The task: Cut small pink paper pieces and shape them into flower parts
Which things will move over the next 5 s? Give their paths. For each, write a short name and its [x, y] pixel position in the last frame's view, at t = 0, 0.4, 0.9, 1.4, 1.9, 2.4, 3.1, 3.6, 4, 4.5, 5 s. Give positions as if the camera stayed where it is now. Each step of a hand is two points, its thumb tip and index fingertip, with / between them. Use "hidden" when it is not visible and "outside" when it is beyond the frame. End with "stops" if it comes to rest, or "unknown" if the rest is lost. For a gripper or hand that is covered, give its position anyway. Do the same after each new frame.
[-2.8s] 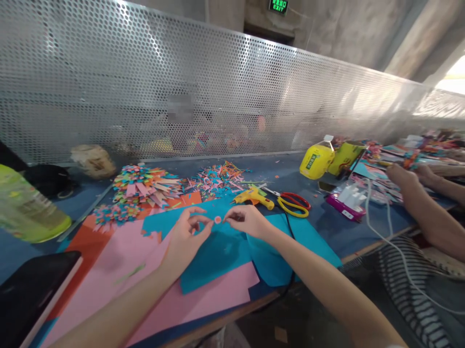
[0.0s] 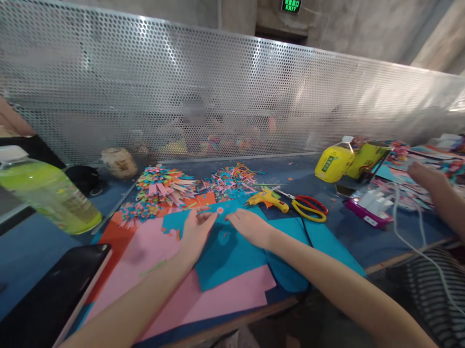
right hand: [231, 228]/[226, 222] [237, 223]/[228, 213] [232, 227]/[227, 224] [234, 226]/[229, 219] [234, 227]/[225, 217] [233, 227]/[226, 219] [230, 226]/[225, 222] [235, 219]/[230, 214] [238, 230]/[233, 228] [238, 228]/[231, 225] [237, 230]/[229, 221]

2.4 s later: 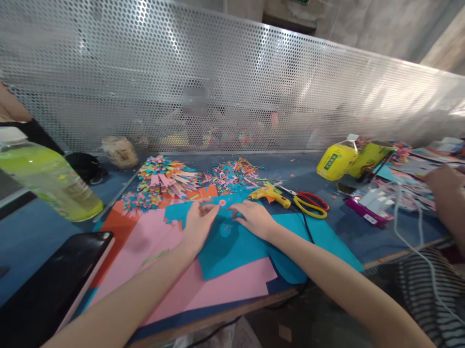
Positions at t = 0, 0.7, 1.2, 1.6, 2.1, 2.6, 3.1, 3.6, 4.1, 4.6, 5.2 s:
right hand: [236, 220]/[229, 212] [233, 219]/[228, 215] [238, 213]/[233, 207] [241, 223]/[235, 221] [241, 221]/[234, 218] [240, 223]/[232, 214] [240, 220]/[233, 215] [246, 218]/[237, 212] [243, 222]/[234, 213] [241, 221]/[232, 214] [241, 223]/[234, 218]

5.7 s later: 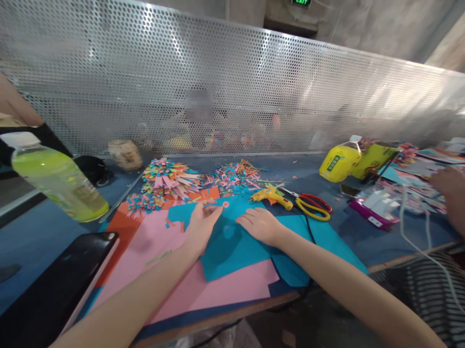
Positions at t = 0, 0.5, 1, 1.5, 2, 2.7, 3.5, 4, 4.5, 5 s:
small pink paper flower piece: [225, 204] [226, 205] [225, 204] [226, 205] [226, 204] [237, 213] stops
left hand: [221, 208]/[215, 202] [221, 208]/[215, 201] [222, 207]/[214, 202] [222, 207]/[215, 202] [222, 208]/[216, 202] [234, 215]/[227, 208] stops
right hand: [241, 224]/[238, 222] [244, 224]/[238, 215] [241, 223]/[238, 221] [243, 225]/[239, 222] [242, 225]/[239, 225] [246, 213]/[240, 206] [246, 214]/[240, 214] [249, 215]/[241, 212] stops

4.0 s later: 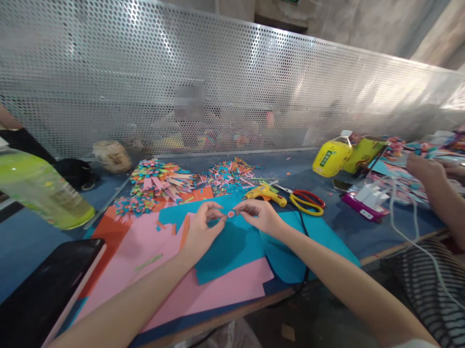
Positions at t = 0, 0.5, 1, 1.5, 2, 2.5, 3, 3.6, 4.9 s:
small pink paper flower piece: [231, 214] [233, 215] [230, 213] [232, 216] [232, 216] [233, 216] [233, 216] [237, 223] [236, 223]
right hand: [242, 214]/[234, 211] [239, 214]/[236, 211] [239, 213]/[236, 209] [235, 218]/[237, 217] [235, 219]/[236, 221] [239, 217]/[236, 221] [241, 218]/[238, 221] [237, 219]/[237, 224] [241, 221]/[238, 224]

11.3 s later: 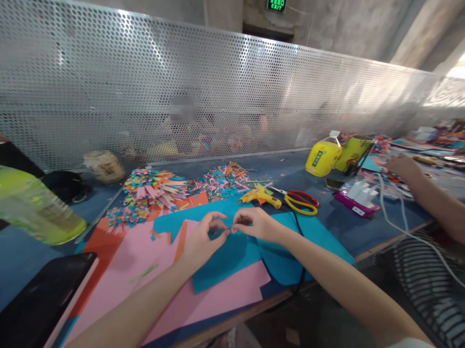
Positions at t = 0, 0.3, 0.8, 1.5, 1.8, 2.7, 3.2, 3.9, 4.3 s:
small pink paper flower piece: [233, 230] [232, 227] [226, 221] [223, 219] [219, 217] stops
left hand: [227, 232]/[226, 219] [227, 228]/[224, 218] [222, 220]/[216, 213] [219, 220]/[214, 212] [216, 217]/[211, 211] stops
right hand: [234, 227]/[234, 229] [237, 225]/[235, 227] [251, 237]/[240, 234] [233, 230]/[227, 228] [234, 232]/[229, 232] [233, 233]/[226, 230] [233, 224]/[227, 223] stops

